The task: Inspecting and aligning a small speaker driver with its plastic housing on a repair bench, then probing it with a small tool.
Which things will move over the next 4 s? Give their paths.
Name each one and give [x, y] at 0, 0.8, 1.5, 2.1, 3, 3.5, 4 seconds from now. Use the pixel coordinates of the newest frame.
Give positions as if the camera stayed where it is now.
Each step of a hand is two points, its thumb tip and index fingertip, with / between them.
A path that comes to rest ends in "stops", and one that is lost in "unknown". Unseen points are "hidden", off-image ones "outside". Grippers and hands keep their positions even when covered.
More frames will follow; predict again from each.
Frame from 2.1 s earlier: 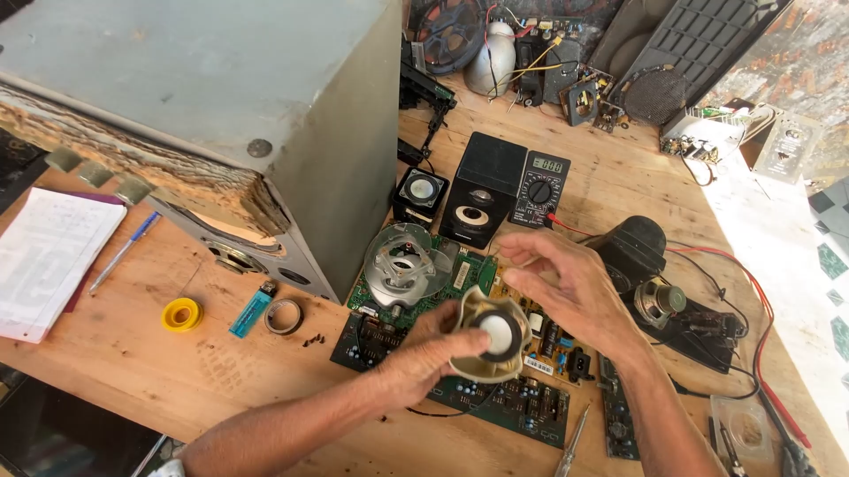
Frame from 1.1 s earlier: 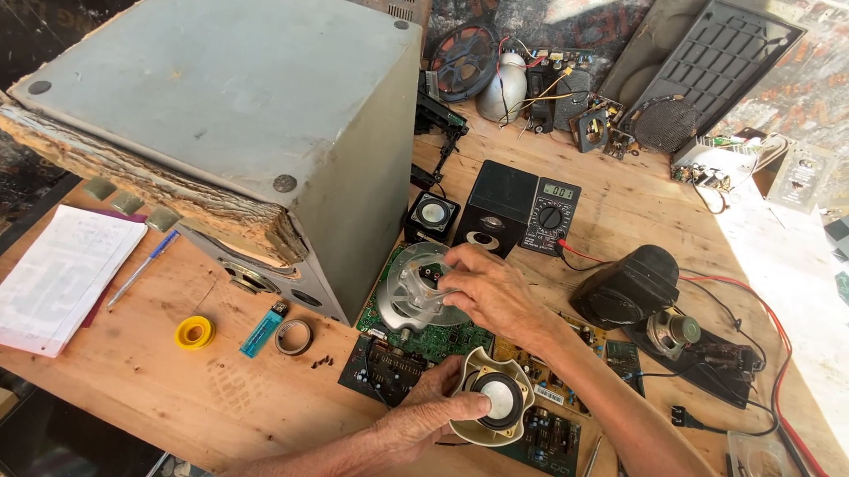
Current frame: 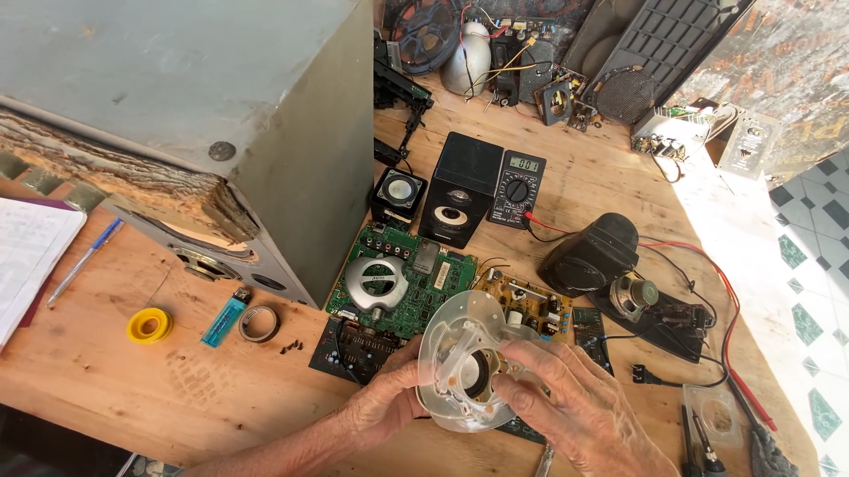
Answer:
small speaker driver in silver-beige housing: [460, 376] [459, 385] [441, 380] [445, 377] [501, 360] [546, 324] [449, 355]
clear plastic speaker faceplate: [474, 363] [453, 384] [541, 343] [511, 360] [510, 349] [508, 340] [508, 340]
left hand: [439, 366]/[460, 341] [407, 327]/[460, 339] [392, 331]/[438, 338] [402, 332]/[438, 336] [441, 341]/[476, 323] [413, 311]/[437, 302] [410, 300]/[459, 315]
right hand: outside/[498, 385] [490, 464]/[485, 390] [580, 380]/[564, 350] [542, 379]/[521, 370] [476, 387]/[534, 331] [523, 371]/[607, 285] [439, 383]/[475, 314]

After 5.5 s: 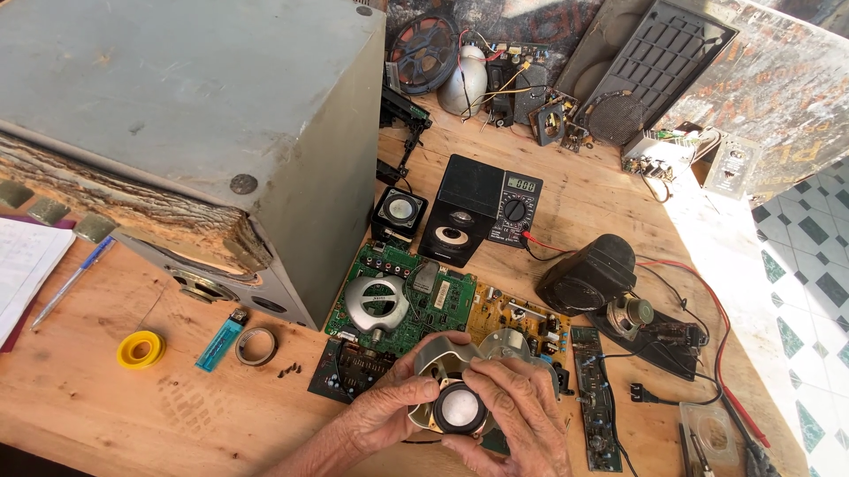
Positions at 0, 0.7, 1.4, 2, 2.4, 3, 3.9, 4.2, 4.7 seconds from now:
right hand: [440, 437]/[466, 369] [443, 448]/[488, 380] [449, 438]/[477, 376] [452, 437]/[478, 377] [453, 439]/[477, 374] [454, 433]/[480, 369] [451, 425]/[475, 371] [447, 427]/[476, 374] [463, 428]/[469, 362]

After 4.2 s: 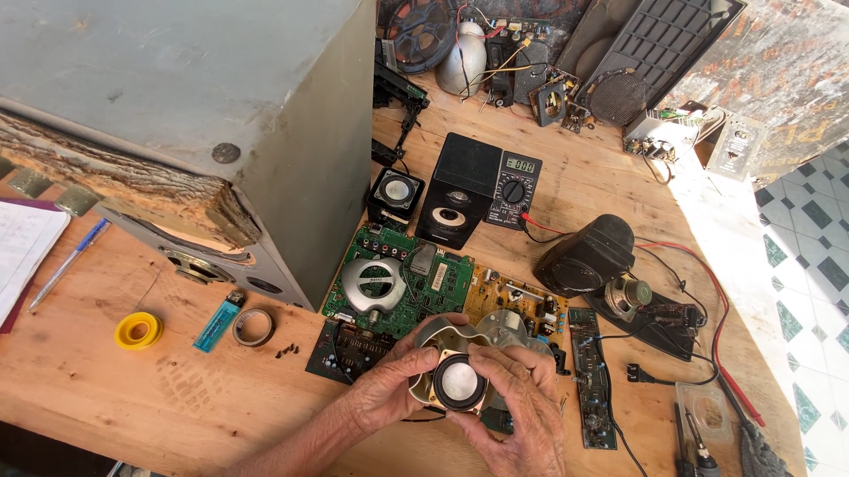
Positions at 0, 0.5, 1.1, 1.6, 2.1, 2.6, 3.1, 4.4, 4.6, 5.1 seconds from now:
left hand: [439, 353]/[465, 321] [434, 351]/[464, 325] [437, 358]/[452, 312] [444, 355]/[463, 320] [452, 374]/[467, 329] [450, 373]/[467, 330] [451, 377]/[468, 331] [445, 369]/[467, 328] [445, 375]/[470, 327] [448, 378]/[469, 326]
right hand: [443, 405]/[472, 352] [459, 405]/[466, 341] [437, 396]/[494, 349] [467, 402]/[507, 354] [473, 412]/[490, 351] [457, 405]/[480, 353] [457, 412]/[479, 356] [461, 411]/[498, 337] stops

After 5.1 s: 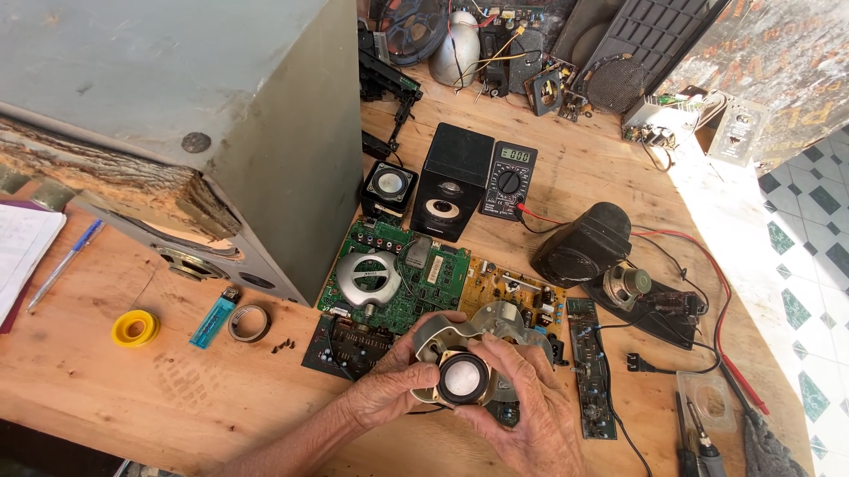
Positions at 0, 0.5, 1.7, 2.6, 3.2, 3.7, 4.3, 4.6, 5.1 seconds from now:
small speaker driver in silver-beige housing: [456, 367] [456, 363] [445, 347] [449, 349] [463, 362] [468, 366] [462, 363] [460, 366] [455, 374]
clear plastic speaker faceplate: [505, 329] [505, 329] [513, 350] [555, 362] [548, 348] [470, 365] [530, 340] [560, 347] [508, 359]
left hand: [439, 371]/[462, 318] [434, 362]/[462, 318] [420, 343]/[455, 310] [425, 342]/[455, 312] [440, 352]/[463, 327] [427, 332]/[464, 335] [426, 322]/[465, 329] [429, 323]/[472, 330] [431, 334]/[466, 330]
right hand: [456, 406]/[489, 334] [448, 396]/[477, 332] [498, 397]/[513, 361] [560, 390]/[580, 352] [583, 377]/[567, 328] [467, 409]/[494, 350] [530, 374]/[575, 332] [557, 379]/[604, 347] [501, 405]/[551, 366]

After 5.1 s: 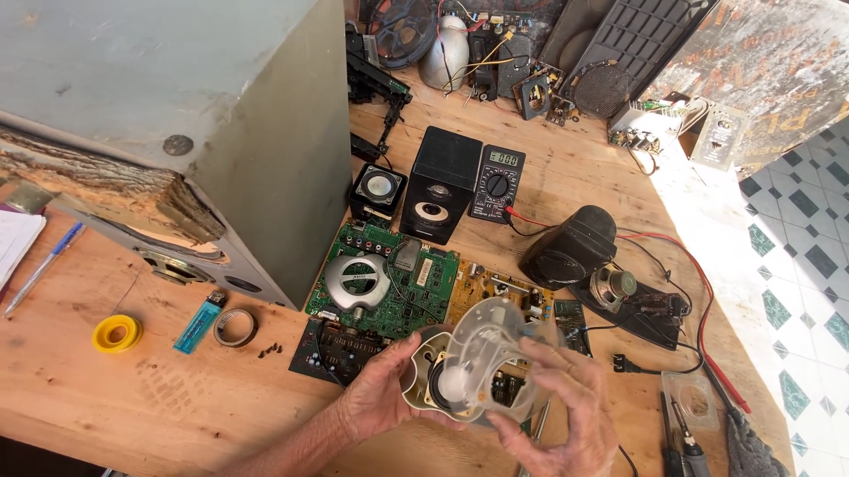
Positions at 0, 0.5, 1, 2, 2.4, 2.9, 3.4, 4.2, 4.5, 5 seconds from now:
clear plastic speaker faceplate: [495, 362] [451, 373] [446, 376] [447, 369] [444, 372] [444, 375] [443, 373] [443, 368] stops
left hand: [418, 338]/[454, 332] [417, 339]/[450, 348] [414, 337]/[450, 340] [411, 332]/[451, 340] [410, 338]/[449, 343] [409, 338]/[447, 344] [406, 341]/[442, 346] [408, 349]/[442, 344] [413, 346]/[448, 333] [432, 355]/[453, 338]
right hand: [488, 408]/[537, 369] [441, 411]/[470, 368] [437, 417]/[459, 366] [445, 402]/[462, 356] [436, 410]/[460, 365] [436, 408]/[458, 369] [442, 413]/[461, 364] [442, 409]/[461, 342] stops

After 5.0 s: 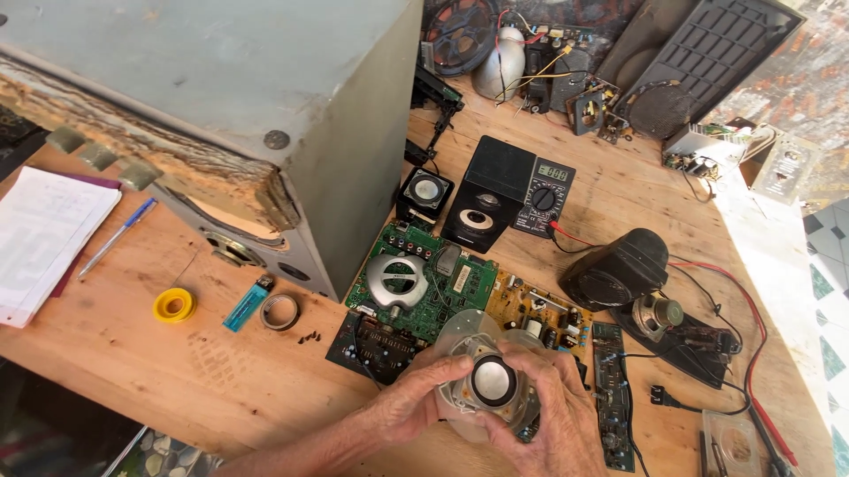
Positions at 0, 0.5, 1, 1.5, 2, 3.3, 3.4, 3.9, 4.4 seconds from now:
small speaker driver in silver-beige housing: [490, 379] [487, 372] [486, 351] [515, 313] [513, 300] [515, 306] [516, 303] [544, 324] [520, 332]
clear plastic speaker faceplate: [486, 375] [480, 365] [488, 350] [515, 311] [513, 298] [514, 304] [514, 300] [541, 320] [519, 328]
left hand: [470, 361]/[490, 346] [470, 351]/[489, 343] [466, 334]/[493, 331] [492, 293]/[511, 293] [491, 278]/[508, 275] [491, 285]/[510, 286] [492, 283]/[508, 277] [514, 308]/[527, 295] [498, 318]/[512, 288]
right hand: [473, 413]/[505, 355] [469, 415]/[488, 344] [537, 384]/[550, 356] [617, 404]/[628, 398] [615, 406]/[622, 394] [420, 438]/[416, 431] [411, 431]/[405, 426] [394, 443]/[384, 425] [339, 332]/[316, 334]

